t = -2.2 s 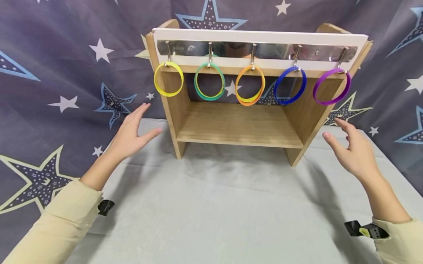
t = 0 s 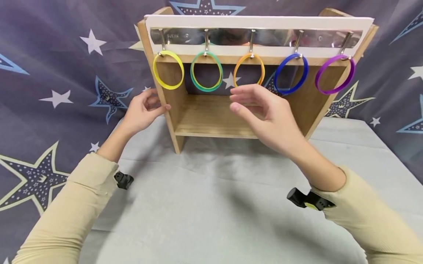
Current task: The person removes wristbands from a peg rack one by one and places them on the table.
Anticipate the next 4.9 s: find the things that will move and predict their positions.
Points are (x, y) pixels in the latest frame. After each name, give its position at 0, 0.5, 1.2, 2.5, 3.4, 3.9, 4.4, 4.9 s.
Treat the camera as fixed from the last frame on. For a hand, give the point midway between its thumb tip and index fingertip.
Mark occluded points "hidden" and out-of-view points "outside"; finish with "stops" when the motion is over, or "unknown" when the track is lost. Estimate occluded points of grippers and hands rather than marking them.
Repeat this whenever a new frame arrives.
yellow wristband: (169, 70) (169, 70) (169, 70) (165, 71) (162, 71) (162, 67) (161, 80) (169, 101)
right hand: (227, 101) (204, 94) (176, 85) (171, 79) (170, 74) (173, 69) (174, 80) (181, 97)

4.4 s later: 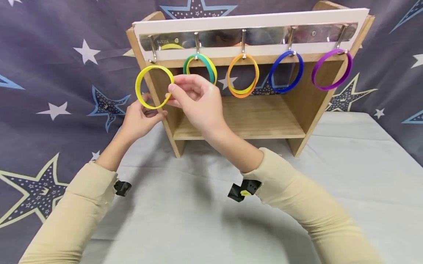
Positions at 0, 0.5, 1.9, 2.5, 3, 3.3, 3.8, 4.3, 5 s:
yellow wristband: (155, 87) (163, 107) (175, 148) (176, 154) (173, 157) (173, 156) (172, 161) (172, 177) (170, 181)
right hand: (167, 86) (175, 102) (184, 142) (183, 151) (180, 154) (180, 154) (179, 158) (178, 172) (176, 174)

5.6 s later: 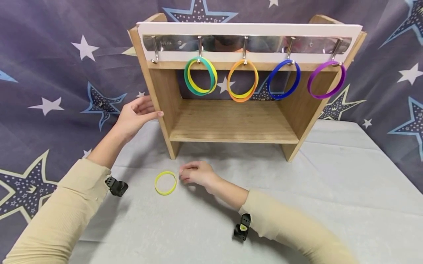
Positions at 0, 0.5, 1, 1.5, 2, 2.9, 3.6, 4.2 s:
green wristband: (200, 76) (200, 76) (200, 76) (200, 76) (200, 76) (195, 75) (188, 113) (192, 140)
right hand: (176, 171) (189, 148) (197, 128) (200, 109) (200, 99) (201, 84) (194, 98) (189, 125)

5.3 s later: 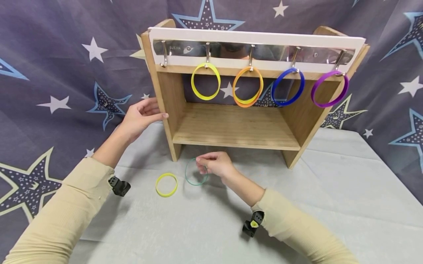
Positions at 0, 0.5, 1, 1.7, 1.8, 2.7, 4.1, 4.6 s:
green wristband: (197, 172) (196, 180) (190, 186) stops
right hand: (193, 160) (196, 169) (193, 176) (195, 178) (196, 179) (201, 163) (214, 104) (216, 93)

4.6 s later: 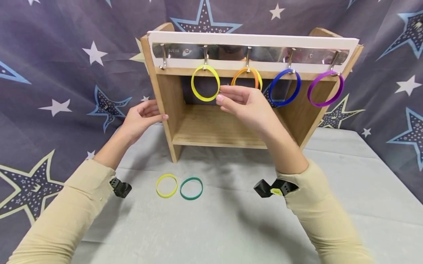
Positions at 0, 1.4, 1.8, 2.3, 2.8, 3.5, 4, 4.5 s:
yellow wristband: (206, 83) (203, 85) (204, 83) (207, 84) (203, 85) (204, 117) (206, 135) (208, 149)
right hand: (214, 95) (209, 90) (211, 90) (214, 93) (212, 90) (211, 115) (212, 129) (214, 142)

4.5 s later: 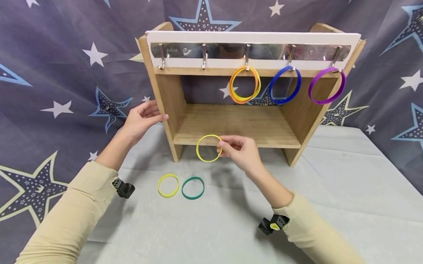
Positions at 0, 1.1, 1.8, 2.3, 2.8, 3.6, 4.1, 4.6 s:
yellow wristband: (209, 148) (216, 182) (218, 186) stops
right hand: (215, 141) (220, 173) (223, 180) (222, 181) (225, 162) (240, 115) (243, 103) (243, 95)

